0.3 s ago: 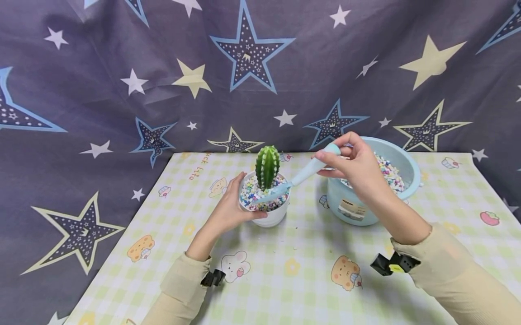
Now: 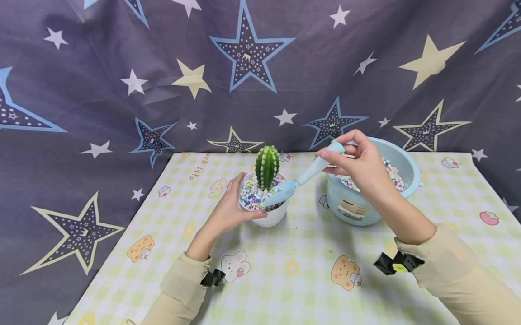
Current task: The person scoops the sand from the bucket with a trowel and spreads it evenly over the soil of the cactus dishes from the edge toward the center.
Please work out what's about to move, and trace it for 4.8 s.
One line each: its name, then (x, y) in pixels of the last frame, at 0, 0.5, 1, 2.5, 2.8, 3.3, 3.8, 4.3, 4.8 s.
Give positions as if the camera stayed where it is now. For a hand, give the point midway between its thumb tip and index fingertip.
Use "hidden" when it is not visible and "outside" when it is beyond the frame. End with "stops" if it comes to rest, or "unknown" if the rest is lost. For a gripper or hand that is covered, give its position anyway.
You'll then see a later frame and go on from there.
light blue trowel: (302, 179) (301, 177) (312, 171) (406, 141) (416, 140) (424, 142) (422, 142) (418, 143) (411, 149)
right hand: (321, 149) (313, 147) (324, 141) (440, 106) (451, 102) (439, 104) (433, 106) (432, 107) (427, 117)

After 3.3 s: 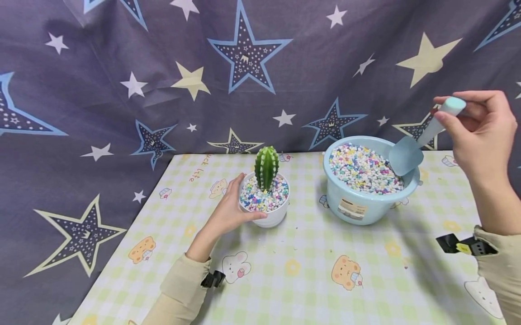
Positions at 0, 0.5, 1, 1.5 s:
light blue trowel: (422, 141) (420, 141) (416, 142) (410, 148)
right hand: (436, 103) (430, 105) (430, 106) (425, 116)

